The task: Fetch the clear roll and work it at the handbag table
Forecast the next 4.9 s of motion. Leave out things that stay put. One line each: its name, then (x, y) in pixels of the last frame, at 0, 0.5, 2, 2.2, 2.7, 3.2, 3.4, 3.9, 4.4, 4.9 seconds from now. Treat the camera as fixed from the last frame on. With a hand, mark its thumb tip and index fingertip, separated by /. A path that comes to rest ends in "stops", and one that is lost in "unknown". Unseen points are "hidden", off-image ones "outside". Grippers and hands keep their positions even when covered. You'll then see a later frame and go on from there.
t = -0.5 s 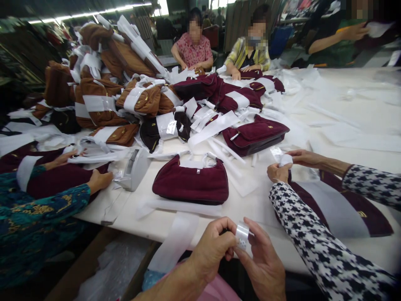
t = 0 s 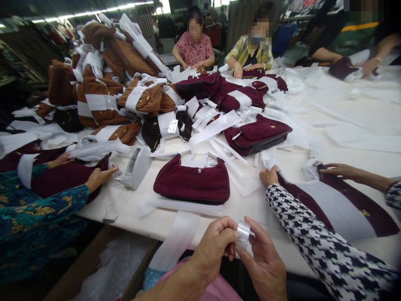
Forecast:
left hand: (237, 238)/(237, 235) (238, 245)/(240, 237) (242, 236)/(246, 236) (240, 238)/(244, 238) (238, 236)/(240, 242) (238, 235)/(240, 240) (238, 231)/(238, 237) (238, 224)/(235, 232) (250, 242)/(247, 240) (249, 249)/(246, 249)
right hand: (240, 247)/(250, 225) (241, 245)/(252, 224) (247, 244)/(246, 225) (246, 244)/(245, 226) (246, 248)/(245, 231) (244, 247)/(243, 230) (243, 247)/(243, 229) (246, 252)/(243, 229) (243, 244)/(252, 225) (252, 242)/(245, 226)

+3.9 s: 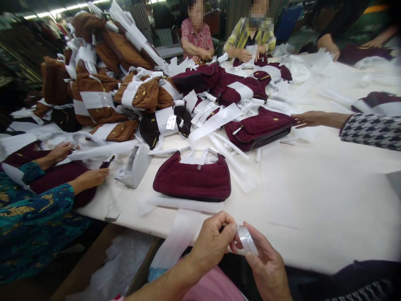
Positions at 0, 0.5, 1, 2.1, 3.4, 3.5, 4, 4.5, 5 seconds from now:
clear tape roll: (245, 240) (248, 234) (248, 241) (246, 233) (254, 229) (255, 229) (262, 237) (266, 244) (264, 247)
small black plastic tape core: hidden (229, 240) (228, 241) hidden (244, 226) (244, 226) (250, 234) (256, 240) (254, 243)
left hand: (238, 224)/(235, 232) (251, 243)/(249, 241) (250, 251)/(247, 250) (244, 246)/(242, 248) (245, 231)/(242, 221) (246, 231)/(244, 222) (253, 239)/(252, 230) (259, 247)/(261, 236) (241, 222)/(250, 218)
right hand: (247, 252)/(245, 227) (245, 243)/(254, 223) (254, 241)/(246, 224) (247, 246)/(246, 236) (256, 236)/(252, 225) (255, 236)/(251, 223) (261, 245)/(265, 223) (268, 255)/(264, 230) (261, 260)/(261, 231)

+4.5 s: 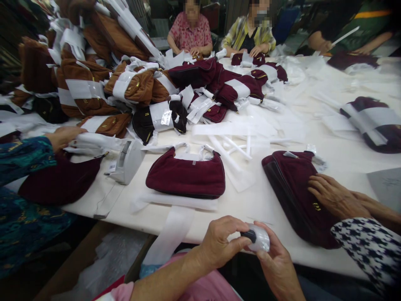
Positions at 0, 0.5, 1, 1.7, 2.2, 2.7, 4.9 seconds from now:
clear tape roll: (258, 240) (256, 243) (241, 248) (242, 237) (235, 239) (235, 230) (227, 218)
small black plastic tape core: (249, 237) (246, 240) (235, 247) (234, 234) (229, 236) (228, 230) (227, 217)
left hand: (252, 243)/(253, 233) (235, 219)/(244, 215) (227, 208)/(251, 231) (221, 212)/(248, 225) (220, 222)/(243, 234) (218, 217)/(236, 223) (223, 219)/(226, 218)
right hand: (260, 251)/(257, 226) (253, 256)/(254, 227) (240, 270)/(239, 229) (246, 245)/(239, 226) (238, 244)/(230, 229) (235, 238)/(239, 226) (224, 225)/(228, 219)

